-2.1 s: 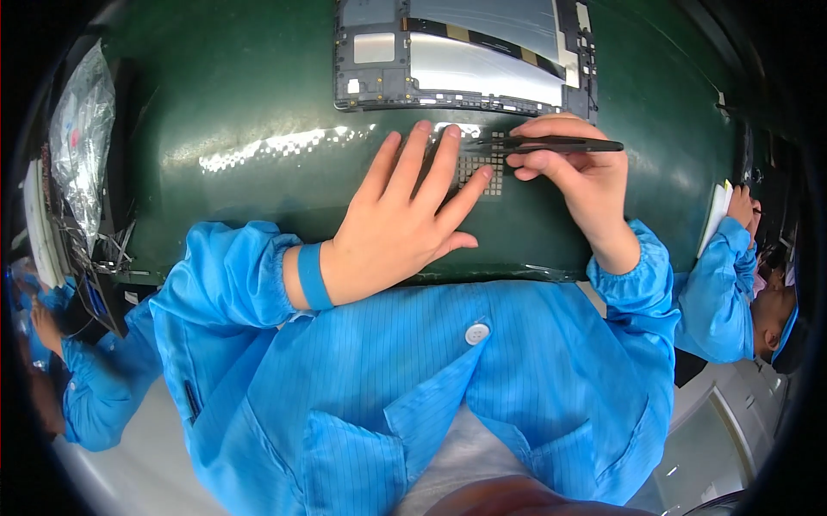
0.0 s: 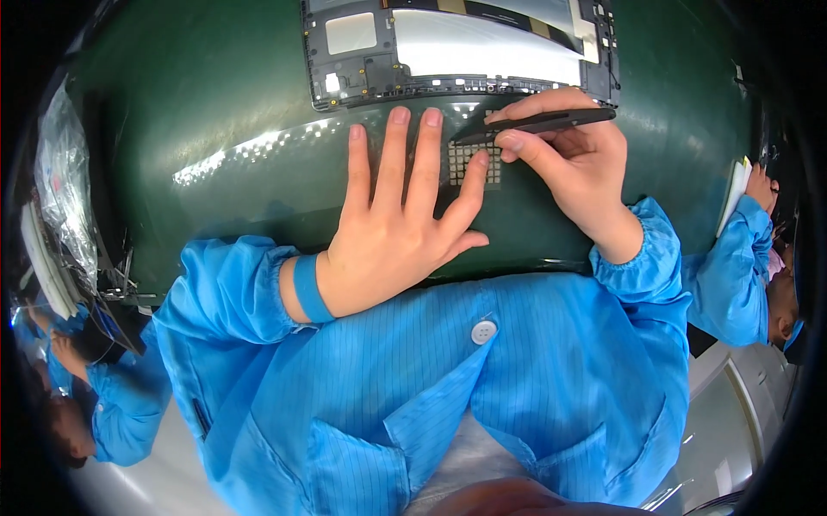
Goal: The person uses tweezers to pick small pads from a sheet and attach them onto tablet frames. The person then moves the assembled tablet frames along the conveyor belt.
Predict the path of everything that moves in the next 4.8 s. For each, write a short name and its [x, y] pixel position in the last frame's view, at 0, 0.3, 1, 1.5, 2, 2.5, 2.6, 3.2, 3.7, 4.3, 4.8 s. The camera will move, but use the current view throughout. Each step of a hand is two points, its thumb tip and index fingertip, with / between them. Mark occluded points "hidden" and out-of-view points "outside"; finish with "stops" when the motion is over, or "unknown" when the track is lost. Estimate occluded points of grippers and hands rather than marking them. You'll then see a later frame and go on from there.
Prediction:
black tweezers: [536, 124] [536, 127] [536, 124] [540, 119] [542, 138] [538, 68] [538, 69] [546, 84] [551, 126] [560, 68] [566, 99]
right hand: [506, 140]/[508, 114] [506, 144]/[505, 119] [501, 143]/[504, 117] [510, 139]/[512, 109] [511, 149]/[513, 127] [513, 79]/[516, 52] [514, 77]/[517, 50] [518, 92]/[526, 60] [524, 142]/[526, 114] [544, 77]/[542, 52] [539, 109]/[543, 82]

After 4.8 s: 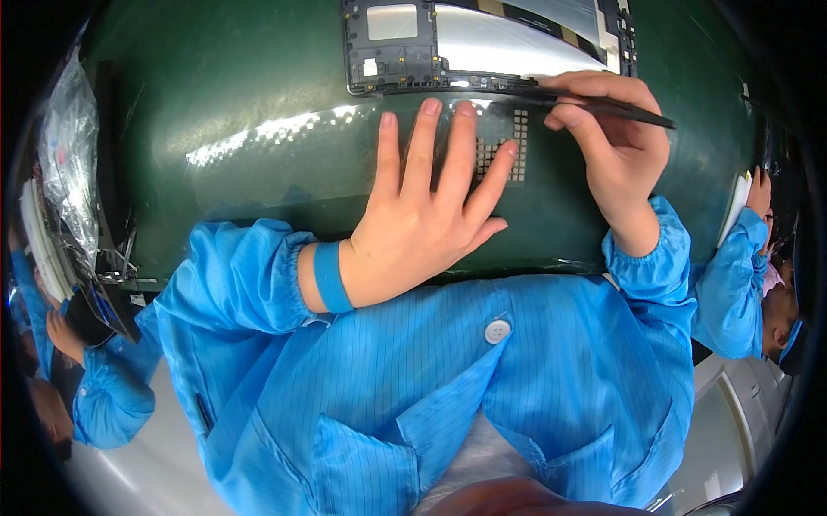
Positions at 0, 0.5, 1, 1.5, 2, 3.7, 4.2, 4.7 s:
black tweezers: [589, 103] [557, 125] [655, 96] [645, 95] [645, 103] stops
right hand: [563, 111]/[569, 85] [530, 138]/[532, 117] [651, 99]/[650, 82] [635, 97]/[632, 80] [633, 104]/[636, 87] [624, 105]/[629, 89] stops

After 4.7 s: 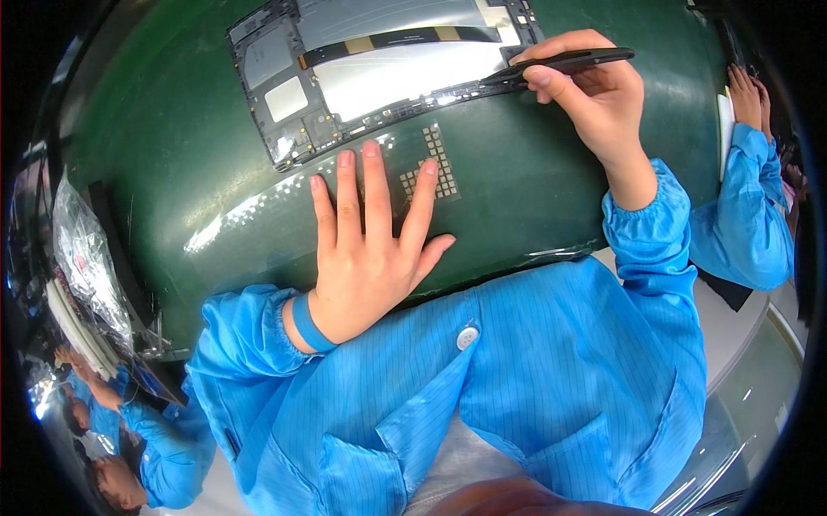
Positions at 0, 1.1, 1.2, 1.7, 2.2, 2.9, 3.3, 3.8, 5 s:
black tweezers: [558, 63] [557, 59] [558, 60] [553, 56] [547, 55] [553, 54] [501, 111] [465, 126] [576, 52]
right hand: [542, 72]/[538, 53] [537, 70]/[535, 50] [538, 70]/[536, 50] [534, 67]/[531, 48] [525, 67]/[524, 47] [532, 66]/[530, 48] [479, 136]/[471, 108] [441, 152]/[433, 129] [564, 59]/[559, 40]

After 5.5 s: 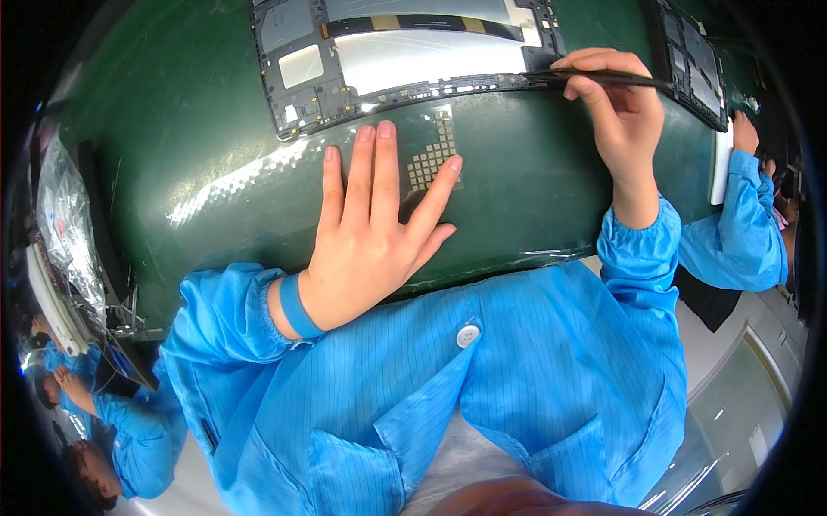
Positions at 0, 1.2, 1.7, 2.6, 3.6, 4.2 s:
black tweezers: [598, 76] [594, 77] [589, 83] [511, 138] outside outside
left hand: [432, 229]/[459, 162] [441, 230]/[461, 164] [439, 230]/[464, 165] [439, 227]/[468, 165] [450, 221]/[450, 156] [448, 219]/[448, 159]
right hand: [581, 78]/[580, 63] [570, 83]/[574, 63] [554, 92]/[556, 66] [484, 149]/[482, 125] outside outside

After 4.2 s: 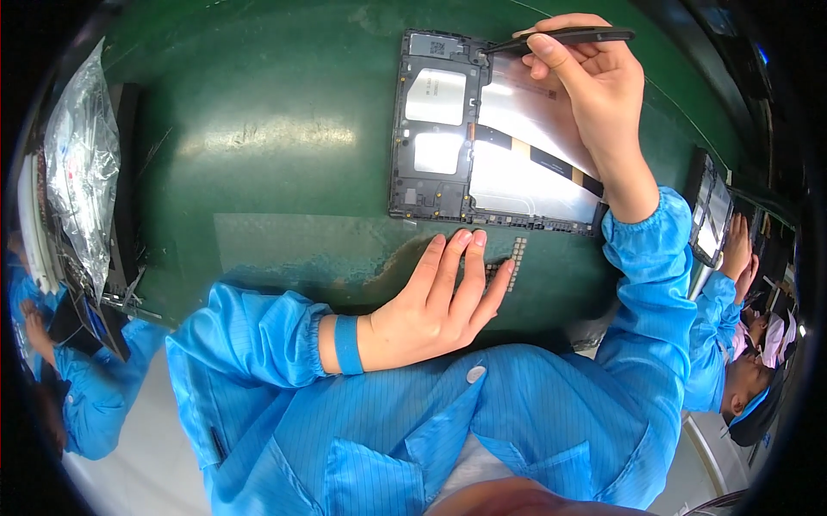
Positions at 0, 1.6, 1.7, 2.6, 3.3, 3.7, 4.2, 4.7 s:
black tweezers: [560, 37] hidden hidden [572, 242] [564, 264] [575, 186] [542, 175] [539, 187]
tablet frame with silver plate: [709, 209] [523, 87] [512, 84] [468, 128] stops
left hand: [485, 305]/[505, 262] [369, 40]/[364, 15] [391, 69]/[387, 48] [475, 315]/[516, 263] [475, 315]/[514, 261] [476, 311]/[507, 254] [484, 311]/[515, 255] [485, 313]/[516, 258]
right hand: [542, 45]/[542, 25] [606, 93]/[640, 109] [592, 86]/[632, 101] [550, 253]/[556, 229] [538, 264]/[546, 250] [545, 192]/[552, 166] [509, 182]/[517, 153] [503, 191]/[516, 161]

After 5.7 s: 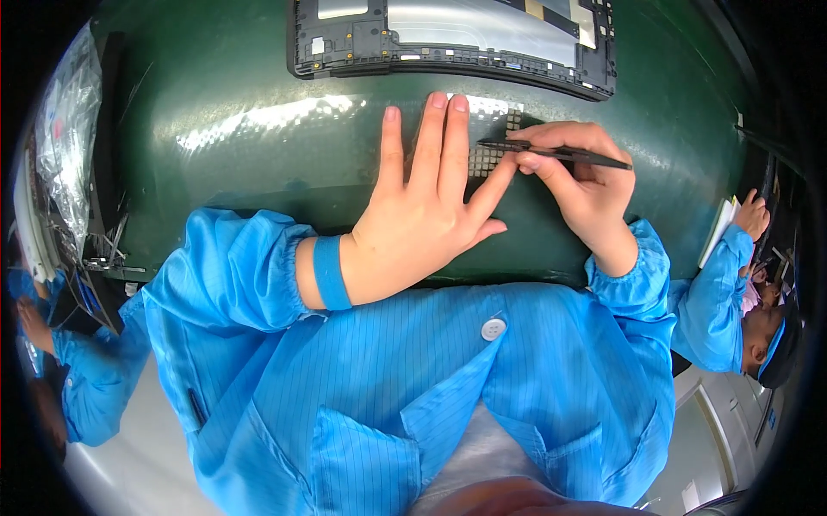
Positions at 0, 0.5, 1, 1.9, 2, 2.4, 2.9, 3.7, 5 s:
black tweezers: [556, 152] [554, 47] [554, 56] [564, 154] [563, 151] [626, 74] [625, 75] [573, 147] [643, 87]
right hand: [525, 157]/[535, 134] [531, 57]/[537, 26] [525, 60]/[529, 31] [535, 161]/[540, 136] [537, 159]/[541, 132] [616, 80]/[620, 56] [611, 78]/[616, 57] [545, 159]/[555, 131] [632, 88]/[639, 71]

